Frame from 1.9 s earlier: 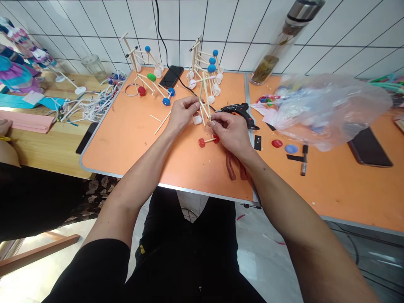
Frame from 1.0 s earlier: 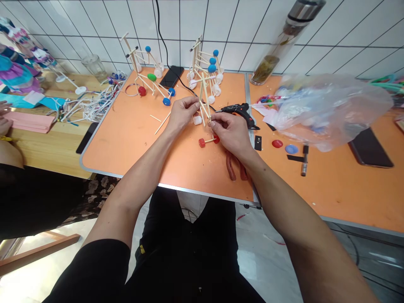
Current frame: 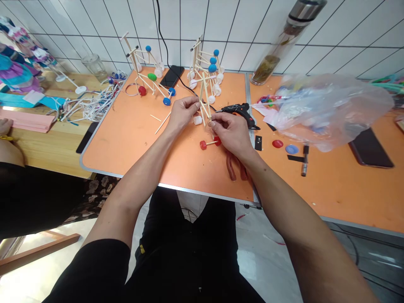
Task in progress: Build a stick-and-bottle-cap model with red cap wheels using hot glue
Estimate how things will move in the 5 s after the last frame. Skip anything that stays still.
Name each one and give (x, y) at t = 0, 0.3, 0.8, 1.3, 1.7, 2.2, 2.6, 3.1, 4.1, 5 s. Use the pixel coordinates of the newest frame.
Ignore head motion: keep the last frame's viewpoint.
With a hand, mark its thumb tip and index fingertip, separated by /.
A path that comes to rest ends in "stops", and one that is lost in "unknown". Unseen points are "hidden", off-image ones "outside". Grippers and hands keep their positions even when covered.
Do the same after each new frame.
long wooden stick: (206, 113) (206, 113) (206, 112) (206, 112) (206, 113) (220, 99) (221, 98) (221, 97) (222, 96) (221, 115)
stick frame with white cap wheel: (201, 109) (201, 109) (201, 109) (201, 109) (201, 109) (198, 113) (199, 117) (199, 122) hidden (200, 115)
left hand: (203, 103)/(202, 103) (202, 104)/(202, 103) (203, 103)/(202, 104) (202, 103)/(202, 104) (203, 103)/(201, 103) (196, 105)/(194, 105) (192, 114)/(193, 105) (192, 122)/(199, 114) unknown
right hand: (210, 124)/(206, 122) (209, 123)/(206, 123) (211, 124)/(206, 123) (211, 124)/(206, 123) (211, 124)/(206, 121) (218, 118)/(214, 115) (219, 118)/(216, 115) (219, 118)/(216, 115) (219, 116)/(217, 115) (218, 110)/(218, 113)

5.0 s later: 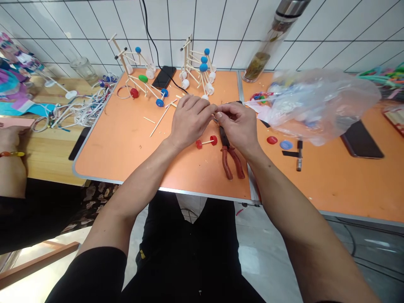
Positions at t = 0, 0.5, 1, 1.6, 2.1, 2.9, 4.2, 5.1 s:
long wooden stick: (213, 114) (208, 101) (193, 94) (191, 96) (192, 97) (197, 114) (204, 113) (192, 115)
red-handled pliers: (228, 151) (228, 151) (228, 151) (225, 147) (237, 150) (214, 111) (226, 107) (227, 109)
left hand: (213, 115)/(215, 113) (202, 104)/(204, 108) (194, 93)/(193, 99) (192, 96)/(191, 100) (192, 102)/(194, 101) (212, 98)/(207, 104) (211, 114)/(218, 103) (213, 98)/(213, 101)
right hand: (210, 111)/(211, 113) (231, 100)/(232, 98) (241, 107)/(240, 110) (217, 155)/(228, 145) (241, 160)/(239, 156) (215, 110)/(208, 123) (221, 119)/(219, 120) (229, 110)/(218, 127)

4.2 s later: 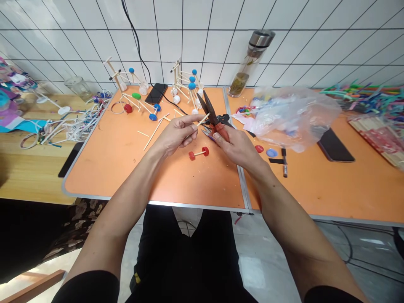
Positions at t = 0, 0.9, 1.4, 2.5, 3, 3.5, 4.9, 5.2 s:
long wooden stick: (195, 127) (184, 130) (183, 130) (196, 129) (195, 131) (195, 128) (186, 114) (177, 116)
red-handled pliers: (215, 122) (215, 125) (207, 131) (214, 123) (213, 124) (216, 121) (241, 121) (228, 173)
left hand: (201, 128)/(207, 118) (202, 115)/(202, 117) (203, 110)/(199, 116) (206, 124)/(211, 123) (206, 127)/(210, 126) (200, 127)/(199, 133) (190, 114)/(188, 120) (184, 100)/(180, 109)
right hand: (210, 132)/(210, 133) (216, 126)/(208, 140) (205, 144)/(205, 133) (212, 134)/(209, 130) (211, 134)/(208, 134) (211, 133)/(215, 135) (229, 128)/(240, 138) (231, 176)/(232, 172)

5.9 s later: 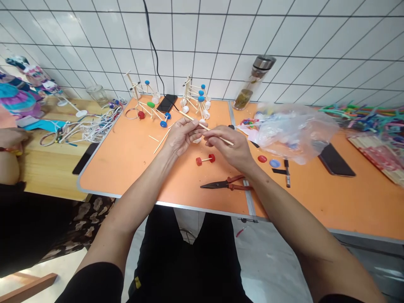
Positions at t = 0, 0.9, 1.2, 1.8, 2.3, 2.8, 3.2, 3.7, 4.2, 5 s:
long wooden stick: (206, 128) (238, 121) (248, 118) (243, 119) (236, 119) (202, 121) (201, 117) (201, 113) (195, 117) (198, 118)
left hand: (202, 116)/(194, 125) (214, 131)/(203, 136) (193, 112)/(185, 119) (190, 118)/(188, 124) (214, 142)/(212, 146) (214, 126)/(206, 133) (214, 127)/(205, 131) (202, 99)/(195, 106) (189, 93)/(189, 94) (199, 95)/(194, 98)
right hand: (208, 137)/(202, 135) (232, 117)/(229, 122) (237, 117)/(231, 121) (229, 122)/(229, 127) (220, 127)/(223, 132) (207, 137)/(211, 135) (210, 139)/(209, 138) (216, 134)/(212, 131) (221, 133)/(214, 134) (222, 133)/(215, 134)

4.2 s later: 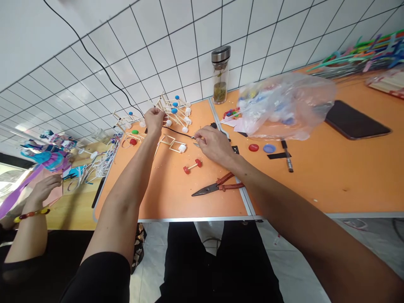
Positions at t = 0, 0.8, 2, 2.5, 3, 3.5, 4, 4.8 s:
long wooden stick: (174, 131) (177, 131) (177, 130) (177, 130) (177, 129) (178, 130) (177, 130) (183, 123)
left hand: (163, 112)/(162, 114) (172, 111)/(169, 115) (173, 112)/(170, 115) (175, 112)/(170, 115) (173, 113)/(170, 115) (174, 112)/(170, 115) (175, 112)/(170, 115) (187, 119)/(181, 125)
right hand: (200, 138)/(195, 140) (201, 138)/(196, 141) (200, 138)/(194, 141) (200, 139)/(194, 141) (200, 139)/(194, 142) (199, 140)/(194, 142) (199, 140)/(194, 142) (199, 133)/(194, 131)

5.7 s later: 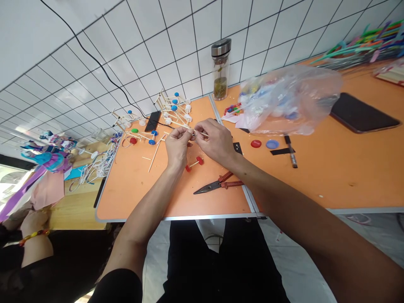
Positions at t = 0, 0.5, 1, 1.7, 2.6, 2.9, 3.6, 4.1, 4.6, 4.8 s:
long wooden stick: (187, 128) (185, 130) (191, 133) (182, 123) (169, 118) (164, 121) (183, 125) (183, 127) (184, 128) (187, 128)
red-handled pliers: (220, 183) (220, 183) (220, 183) (220, 183) (205, 143) (188, 133) (192, 133) (194, 134) stops
left hand: (195, 126)/(191, 133) (192, 131)/(189, 138) (191, 136)/(194, 139) (174, 131)/(177, 131) (170, 128)/(168, 130) (167, 127)/(164, 129) (183, 133)/(179, 136) (184, 135)/(179, 137) (185, 136)/(181, 140) (185, 136)/(181, 140)
right hand: (200, 132)/(195, 133) (202, 133)/(197, 134) (198, 135)/(195, 138) (218, 162)/(213, 155) (207, 151)/(214, 159) (186, 140)/(193, 141) (197, 143)/(193, 136) (199, 143)/(193, 136) (198, 143)/(198, 142) (198, 144)/(201, 143)

